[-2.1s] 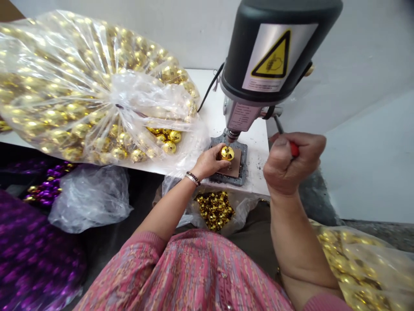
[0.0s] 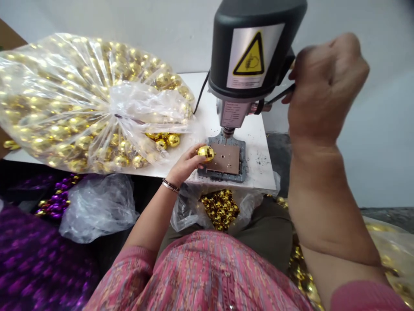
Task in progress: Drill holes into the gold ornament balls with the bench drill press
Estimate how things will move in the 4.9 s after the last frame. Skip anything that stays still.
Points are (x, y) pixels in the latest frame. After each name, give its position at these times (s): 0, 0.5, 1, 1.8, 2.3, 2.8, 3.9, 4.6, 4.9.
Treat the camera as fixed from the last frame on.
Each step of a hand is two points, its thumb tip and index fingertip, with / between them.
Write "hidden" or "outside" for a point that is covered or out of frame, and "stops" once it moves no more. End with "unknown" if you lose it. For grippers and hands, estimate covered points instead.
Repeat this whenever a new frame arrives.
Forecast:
drill press lever with red knob: (283, 93) (284, 86) (278, 86) (281, 84) (276, 118) hidden (278, 108) (286, 89) (283, 82)
gold ornament ball: (206, 154) (218, 151) (222, 150) (226, 151) (226, 154) (225, 155) (212, 197) hidden hidden
gold ornament ball: (173, 140) (173, 140) (173, 140) (173, 140) (173, 140) (173, 140) (176, 139) (205, 156) (212, 153)
left hand: (206, 155)/(206, 146) (219, 158)/(216, 147) (221, 154)/(219, 146) (228, 160)/(227, 147) (229, 159)/(226, 144) (229, 160)/(229, 148) (181, 143)/(182, 137) (207, 162)/(206, 150) (216, 158)/(213, 147)
right hand: (303, 48)/(307, 71) (305, 20)/(303, 50) (312, 0)/(304, 33) (298, 13)/(304, 43) (266, 113)/(269, 116) unknown

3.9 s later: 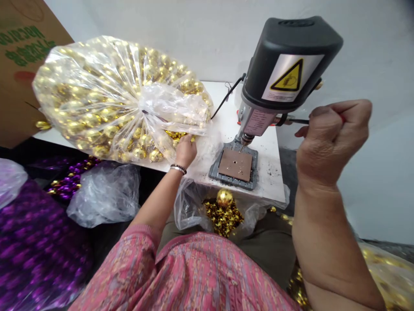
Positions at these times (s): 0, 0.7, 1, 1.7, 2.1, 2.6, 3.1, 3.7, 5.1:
drill press lever with red knob: (301, 122) (310, 105) (308, 98) (309, 98) (309, 106) (300, 135) (295, 137) (309, 115) (304, 117)
gold ornament ball: (191, 139) (219, 159) (225, 157) (236, 158) (236, 158) (237, 158) (238, 158) (239, 170) hidden
gold ornament ball: hidden (178, 142) (178, 142) (178, 142) (178, 142) (178, 142) (178, 142) (178, 142) (225, 165)
left hand: (195, 144)/(197, 138) (220, 165)/(220, 153) (229, 162)/(226, 152) (233, 165)/(237, 152) (237, 168)/(239, 151) (237, 168)/(240, 153) (238, 169)/(241, 156) (236, 181)/(240, 164) (228, 174)/(220, 159)
right hand: (317, 110)/(314, 118) (337, 61)/(333, 82) (333, 41)/(331, 69) (340, 37)/(341, 64) (333, 59)/(344, 79) (293, 138)/(293, 139) (291, 147)/(285, 146) (339, 81)/(329, 104) (325, 99)/(318, 111)

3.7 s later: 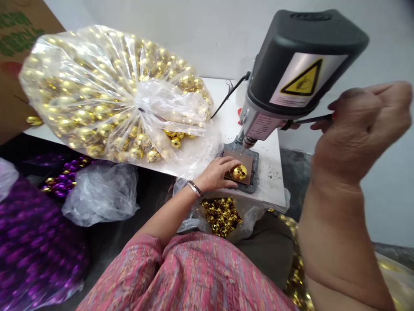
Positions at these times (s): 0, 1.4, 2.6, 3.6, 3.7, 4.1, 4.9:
drill press lever with red knob: (316, 119) (311, 122) (310, 104) (308, 138) (306, 140) (300, 143) (314, 121)
gold ornament ball: (176, 142) (224, 168) (235, 159) (238, 159) (238, 160) (238, 160) (237, 177)
left hand: (235, 183)/(240, 166) (227, 177)/(220, 160) (234, 166)/(235, 155) (237, 169)/(240, 158) (237, 169)/(239, 158) (237, 170)/(239, 159) (231, 187)/(236, 164)
right hand: (352, 83)/(339, 109) (336, 104)/(327, 117) (353, 33)/(352, 59) (304, 138)/(302, 143) (304, 141)/(300, 145) (295, 151)/(292, 150) (338, 102)/(336, 115)

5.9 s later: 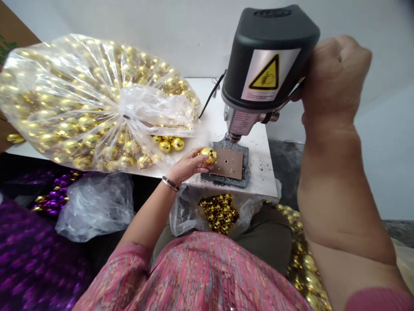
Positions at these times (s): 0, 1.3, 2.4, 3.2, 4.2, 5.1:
drill press lever with red knob: (293, 93) (290, 117) (278, 138) (289, 114) hidden (287, 128)
gold ornament ball: (208, 156) (229, 157) (229, 158) (215, 214) hidden hidden
gold ornament ball: (177, 143) (177, 143) (177, 143) (178, 142) (222, 154) (229, 157)
left hand: (211, 155)/(210, 151) (229, 165)/(228, 150) (230, 165)/(230, 153) (179, 143)/(179, 142) (224, 159)/(221, 151) (229, 166)/(229, 152)
right hand: (308, 44)/(311, 64) (292, 107)/(300, 118) (275, 146)/(274, 144) (309, 91)/(307, 106) unknown

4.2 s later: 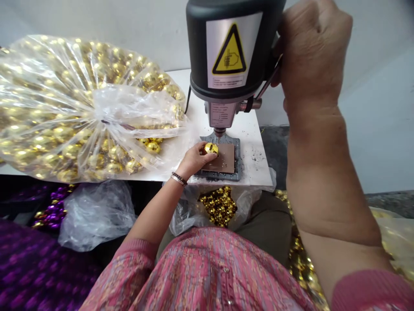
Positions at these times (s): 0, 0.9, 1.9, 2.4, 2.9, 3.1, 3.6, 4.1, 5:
drill press lever with red knob: hidden (268, 115) (259, 130) (274, 97) (271, 100) (271, 100) (273, 85) (271, 78) (271, 83)
gold ornament ball: (211, 149) (218, 152) (218, 153) (218, 171) hidden hidden hidden hidden hidden
gold ornament ball: (153, 148) (153, 148) (153, 148) (153, 148) (162, 148) (164, 148) (195, 156) (208, 151) (218, 152)
left hand: (215, 154)/(211, 146) (221, 161)/(220, 145) (222, 161)/(222, 148) (218, 177)/(219, 160) unknown

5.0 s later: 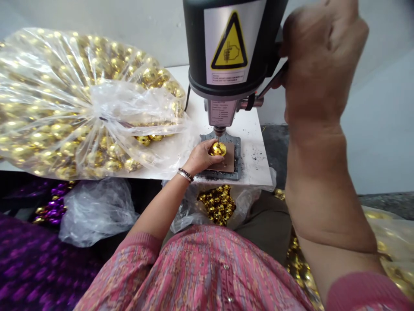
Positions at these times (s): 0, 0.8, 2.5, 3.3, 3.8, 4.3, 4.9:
drill press lever with red knob: (274, 79) (266, 123) (276, 98) (273, 76) (270, 79) (277, 92) (267, 122)
gold ornament ball: hidden hidden hidden (209, 149) (216, 150) (219, 150) (220, 150)
left hand: (222, 158)/(221, 142) (223, 159)/(222, 145) (171, 140)/(168, 135) (215, 149)/(210, 146) (218, 156)/(215, 142) (222, 159)/(220, 144) (222, 159)/(221, 146)
right hand: (290, 2)/(303, 30) (264, 132)/(260, 132) (287, 77)/(285, 91) outside/(295, 26) outside/(291, 21) (278, 61)/(296, 74) (264, 131)/(261, 130)

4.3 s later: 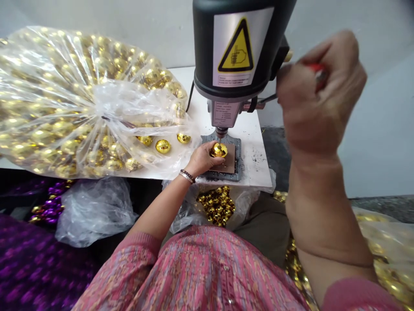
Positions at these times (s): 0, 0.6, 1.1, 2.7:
drill press lever with red knob: (278, 95) (268, 124) (265, 126) (277, 79)
gold ornament ball: (184, 137) (184, 137) (184, 137) (206, 152)
left hand: (222, 160)/(221, 145) (223, 160)/(221, 147) (223, 160)/(222, 149) (208, 152)/(209, 145)
right hand: (280, 65)/(298, 78) (265, 132)/(262, 131) (266, 135)/(262, 135) (292, 14)/(300, 38)

